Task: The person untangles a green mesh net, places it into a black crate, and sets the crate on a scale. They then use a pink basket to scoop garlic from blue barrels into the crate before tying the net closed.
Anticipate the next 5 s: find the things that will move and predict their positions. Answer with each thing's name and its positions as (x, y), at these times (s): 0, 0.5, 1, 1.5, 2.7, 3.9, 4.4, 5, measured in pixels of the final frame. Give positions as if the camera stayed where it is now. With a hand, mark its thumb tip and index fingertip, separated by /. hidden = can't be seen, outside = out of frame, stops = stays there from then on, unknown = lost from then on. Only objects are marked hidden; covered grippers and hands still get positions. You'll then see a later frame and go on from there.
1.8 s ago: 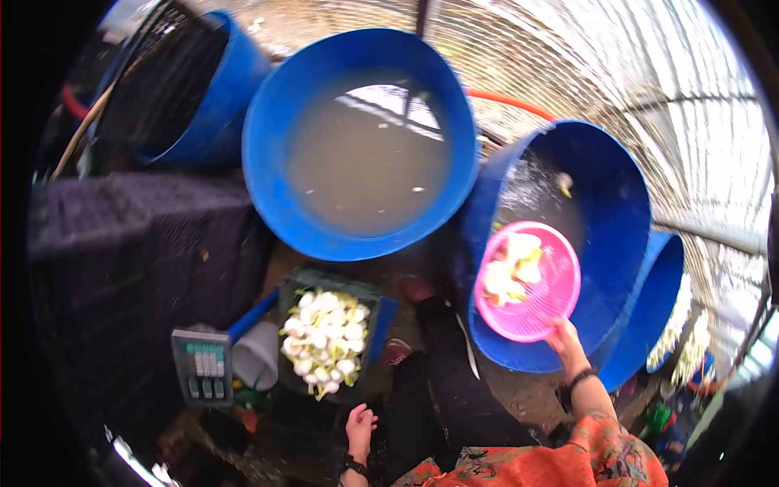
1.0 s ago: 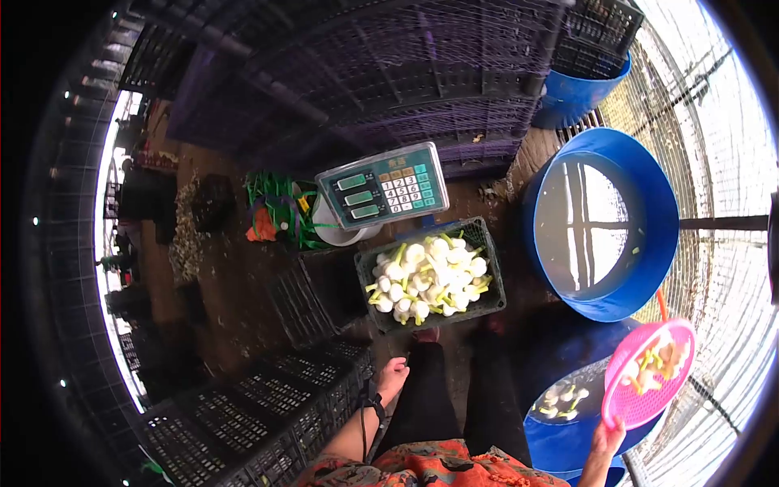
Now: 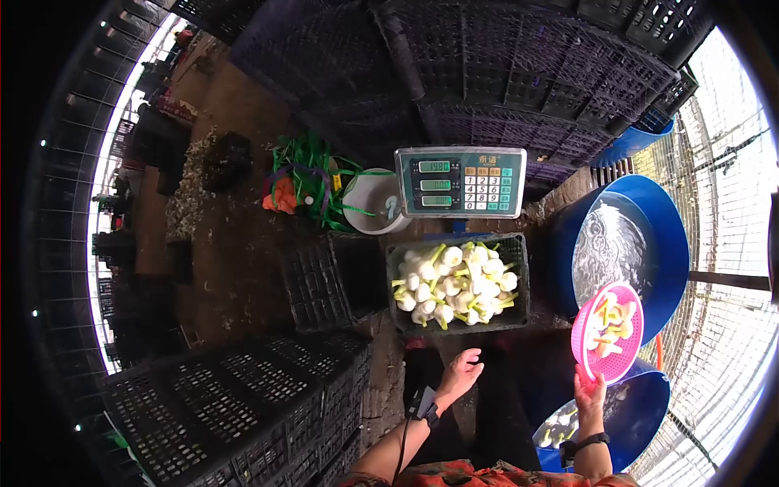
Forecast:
pink plastic basket: (607, 332) (605, 338) (604, 337) (603, 337) (377, 216) (370, 192) stops
black crate of garlic: (458, 284) (458, 284) (458, 284) (458, 284) (458, 284) (455, 285) (458, 303) (292, 313)
left hand: (480, 366)/(476, 351) (427, 366)/(422, 356) (427, 376)/(425, 365) (439, 372)/(436, 361) (366, 380)/(363, 372) (399, 284)/(397, 282) (387, 286)/(391, 288) (203, 301)/(219, 307)
right hand: (596, 370)/(590, 365) (586, 368)/(574, 358) (580, 367)/(575, 363) (578, 366)/(574, 362) (366, 248)/(363, 246) (520, 276)/(531, 276) (541, 315)/(541, 309) (386, 330)/(399, 319)

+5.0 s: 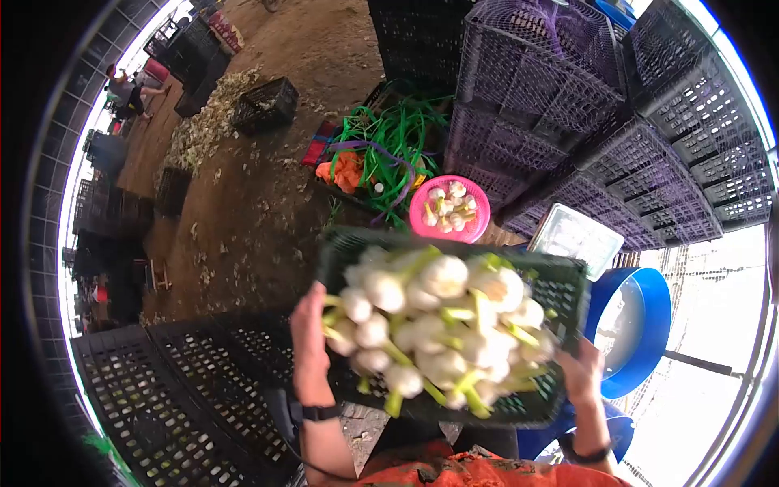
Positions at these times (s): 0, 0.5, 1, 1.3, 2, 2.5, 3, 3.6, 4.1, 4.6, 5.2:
black crate of garlic: (448, 326) (370, 287) stops
left hand: (316, 285)/(329, 296) (280, 263)/(269, 275) (409, 299)/(395, 267) (446, 337)/(446, 316) (438, 277)/(432, 251) (430, 263)/(417, 237) (357, 248)/(335, 229) (315, 270)/(308, 246) (379, 294)/(378, 281) (376, 298)/(371, 275) (380, 287)/(381, 283)
right hand: (561, 354)/(563, 346) (460, 284)/(466, 276) (457, 290)/(466, 275) (457, 302)/(466, 281) (453, 292)/(466, 276) (459, 292)/(469, 276) (456, 292)/(474, 269) (460, 289)/(474, 272) (463, 290)/(474, 271) (462, 298)/(472, 277) (464, 291)/(474, 275)

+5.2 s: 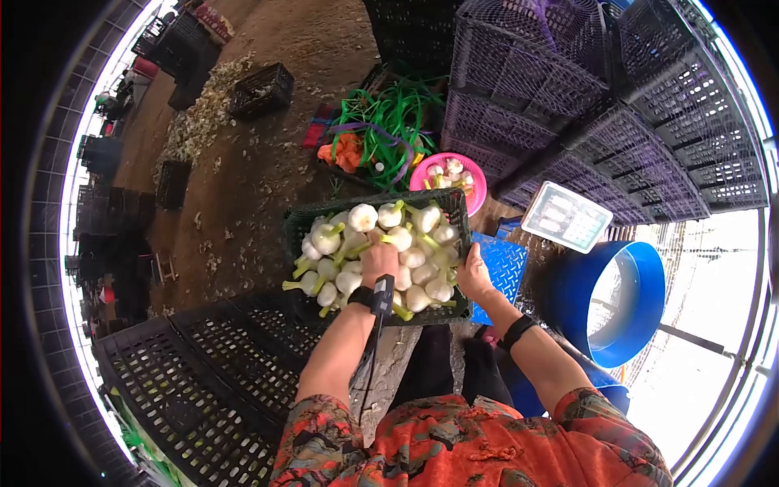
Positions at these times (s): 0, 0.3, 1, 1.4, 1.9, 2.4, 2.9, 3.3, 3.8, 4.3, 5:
garlic bulb: hidden hidden hidden (435, 302) (456, 295) (434, 229) hidden hidden hidden hidden hidden
left hand: (386, 260)/(387, 256) (377, 266)/(373, 248) (380, 262)/(354, 248) (423, 282)/(409, 264) (442, 253)/(436, 234) (399, 274)/(392, 256) (448, 241)/(443, 213) (452, 252)/(449, 217) (448, 249)/(449, 216) (437, 231)/(438, 225) (400, 228)/(387, 208)
right hand: (463, 261)/(471, 247) (461, 263)/(469, 247) (460, 266)/(471, 243) (448, 280)/(440, 272) (464, 271)/(452, 261) (450, 219)/(437, 225) (470, 258)/(472, 257) (458, 264)/(467, 265) (454, 263)/(472, 260) stops

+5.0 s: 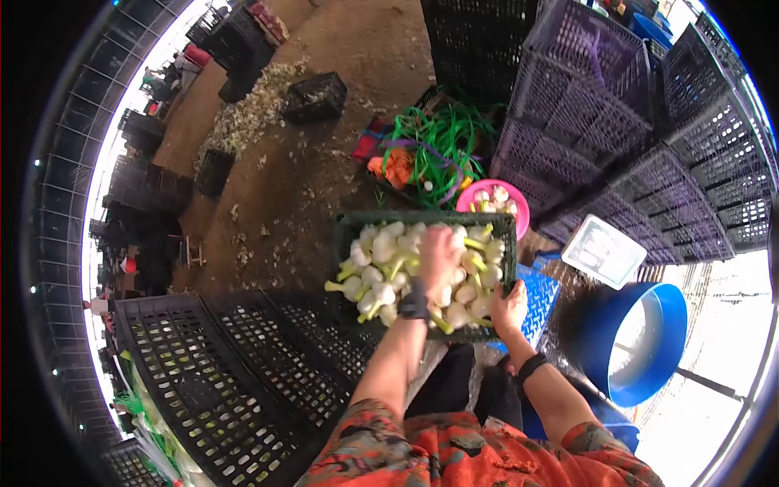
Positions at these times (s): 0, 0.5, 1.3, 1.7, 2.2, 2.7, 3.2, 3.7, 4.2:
garlic bulb: hidden hidden hidden (379, 246) (379, 246) (379, 246) (390, 246) (451, 247) (443, 266)
left hand: (451, 244)/(442, 224) (412, 255)/(413, 243) (414, 237)/(417, 239) (565, 354)/(578, 342) (410, 245)/(410, 242) (500, 278)/(507, 260) (395, 254)/(389, 230) (439, 251)/(431, 238) (482, 306)/(461, 280)

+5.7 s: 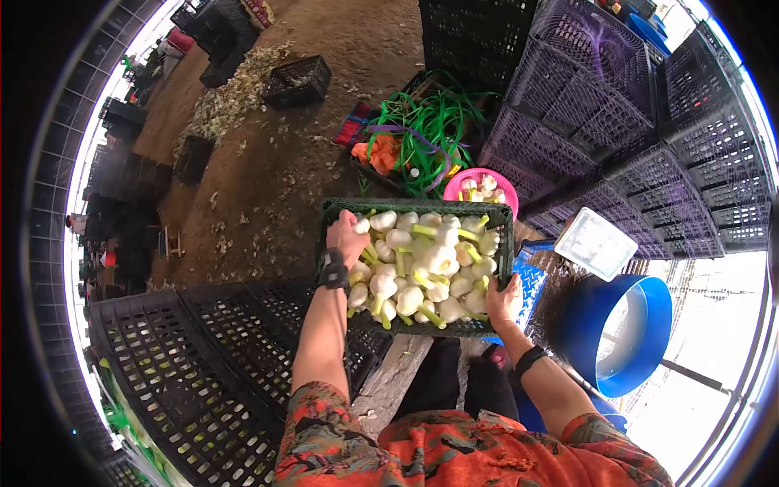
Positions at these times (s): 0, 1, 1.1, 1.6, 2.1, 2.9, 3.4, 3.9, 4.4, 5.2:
left hand: (366, 233)/(352, 221) (365, 241)/(358, 222) (365, 239)/(358, 220) (400, 266)/(380, 249) (367, 283)/(342, 270) (436, 364)/(407, 352) unknown
right hand: (492, 278)/(509, 277) (492, 275)/(508, 277) (491, 275)/(508, 275) (490, 276)/(508, 275) (495, 276)/(507, 276) (494, 283)/(510, 266) (542, 328)/(542, 335) (582, 331)/(581, 337) (629, 430)/(662, 378) (525, 313)/(520, 314)

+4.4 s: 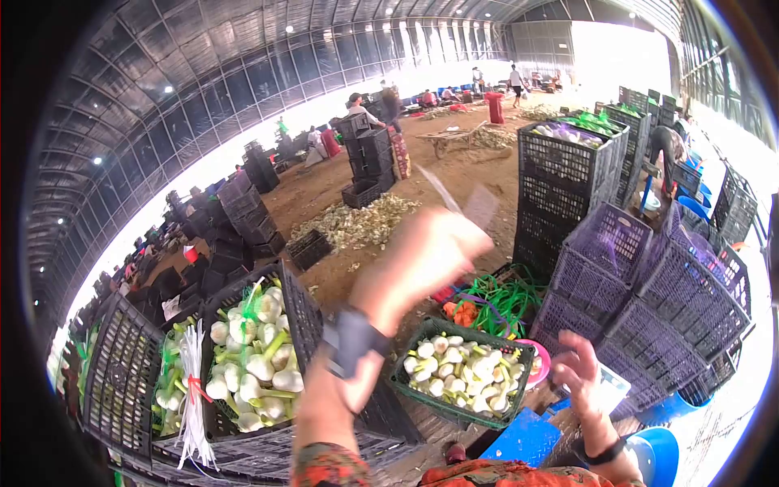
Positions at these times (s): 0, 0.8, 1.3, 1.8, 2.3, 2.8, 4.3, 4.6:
white zip tie: (441, 191) (544, 414) (534, 418) (542, 411) (551, 404) (559, 396) hidden hidden
green mesh net: hidden (476, 336) (476, 336) (476, 336) (476, 336) (476, 336) (450, 330) (450, 320)
left hand: (465, 248)/(467, 241) (412, 409)/(420, 418) (380, 386)/(391, 391) (387, 389)/(385, 399) (397, 393)/(387, 395) (380, 394)/(384, 391) (426, 319)/(422, 326) (425, 308)/(421, 315)
right hand: (557, 373)/(566, 344) (530, 422)/(527, 426) (518, 423)/(517, 425) (514, 425)/(513, 424) (513, 429)/(511, 429) (525, 393)/(529, 395) (513, 382)/(509, 392) (513, 381)/(508, 391)

